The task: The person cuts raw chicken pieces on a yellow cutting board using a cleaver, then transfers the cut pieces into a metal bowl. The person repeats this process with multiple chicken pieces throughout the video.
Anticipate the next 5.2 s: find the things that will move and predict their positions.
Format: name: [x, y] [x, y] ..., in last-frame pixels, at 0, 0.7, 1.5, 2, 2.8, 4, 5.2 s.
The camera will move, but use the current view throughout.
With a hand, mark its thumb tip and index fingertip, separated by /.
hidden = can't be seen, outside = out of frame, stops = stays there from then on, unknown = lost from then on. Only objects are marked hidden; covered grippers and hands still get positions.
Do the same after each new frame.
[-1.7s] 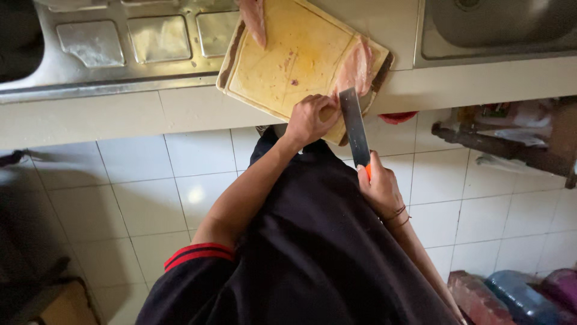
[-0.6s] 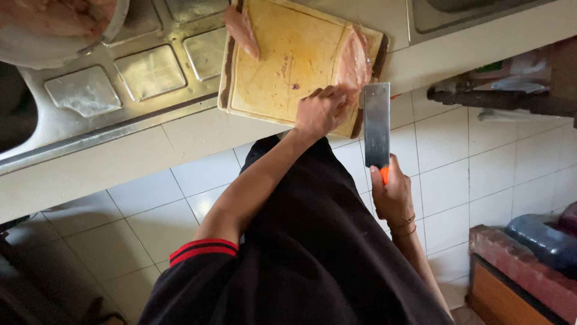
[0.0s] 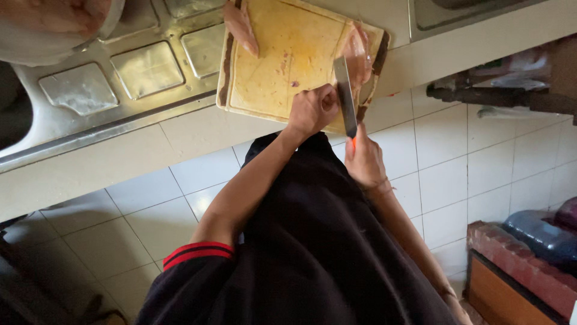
cleaver with orange handle: [347, 107] [354, 132] [352, 147] [342, 106] [363, 126] [384, 147] [448, 153]
large raw chicken breast: [356, 59] [351, 57] [353, 71] [358, 65] [354, 64] [354, 64] [347, 73]
left hand: [336, 102]/[331, 100] [336, 88]/[327, 89] [333, 104]/[322, 98] [329, 103]/[323, 101] [323, 92]/[323, 75] [301, 69]/[303, 54] [355, 70]/[342, 65]
right hand: [348, 139]/[354, 123] [357, 162]/[362, 144] [356, 174]/[359, 164] [342, 139]/[354, 119] [361, 156]/[367, 143] [384, 175]/[389, 167] [430, 175]/[429, 172]

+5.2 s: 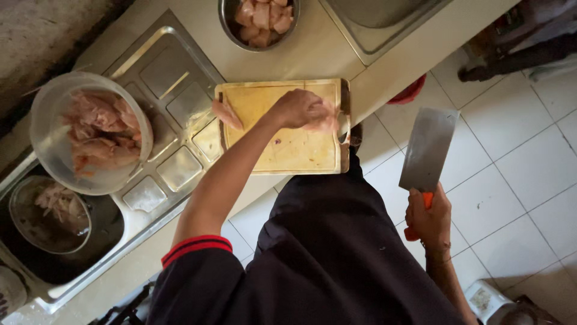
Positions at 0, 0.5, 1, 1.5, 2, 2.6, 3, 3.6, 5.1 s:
cleaver with orange handle: [426, 162] [404, 146] [344, 138] [338, 126] [332, 129] [341, 135] [389, 155] [334, 134] [345, 137]
large raw chicken breast: [323, 117] [334, 118] [324, 125] [329, 106] [323, 107] [326, 112] [325, 119] [328, 109] [324, 108]
left hand: [325, 114]/[315, 113] [325, 144]/[316, 141] [326, 145]/[323, 141] [329, 144]/[323, 141] [326, 145]/[322, 141] [327, 145]/[323, 142] [332, 147]/[317, 139] [325, 144]/[321, 142] [324, 146]/[319, 141]
right hand: [415, 189]/[413, 186] [398, 182]/[398, 174] [357, 161]/[360, 154] [357, 142]/[357, 134] [354, 144]/[353, 135] [364, 149]/[359, 138] [413, 169]/[407, 158] [358, 151]/[352, 141] [370, 154]/[367, 143]

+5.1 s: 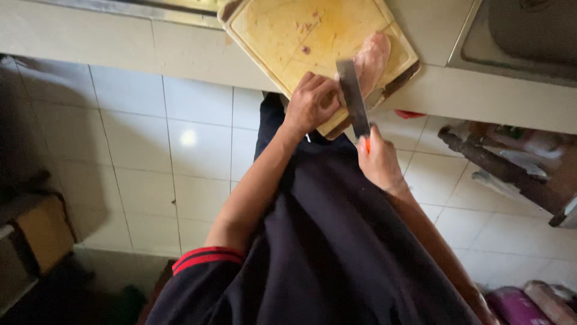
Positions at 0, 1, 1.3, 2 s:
cleaver with orange handle: [355, 108] [351, 130] [340, 145] [321, 118]
large raw chicken breast: [369, 63] [363, 66] [365, 84] [354, 70]
left hand: [335, 99]/[337, 91] [323, 109]/[327, 98] [319, 102]/[317, 97] [304, 100]/[310, 86]
right hand: [361, 141]/[366, 130] [357, 163]/[362, 153] [346, 170]/[349, 162] [317, 145]/[323, 137]

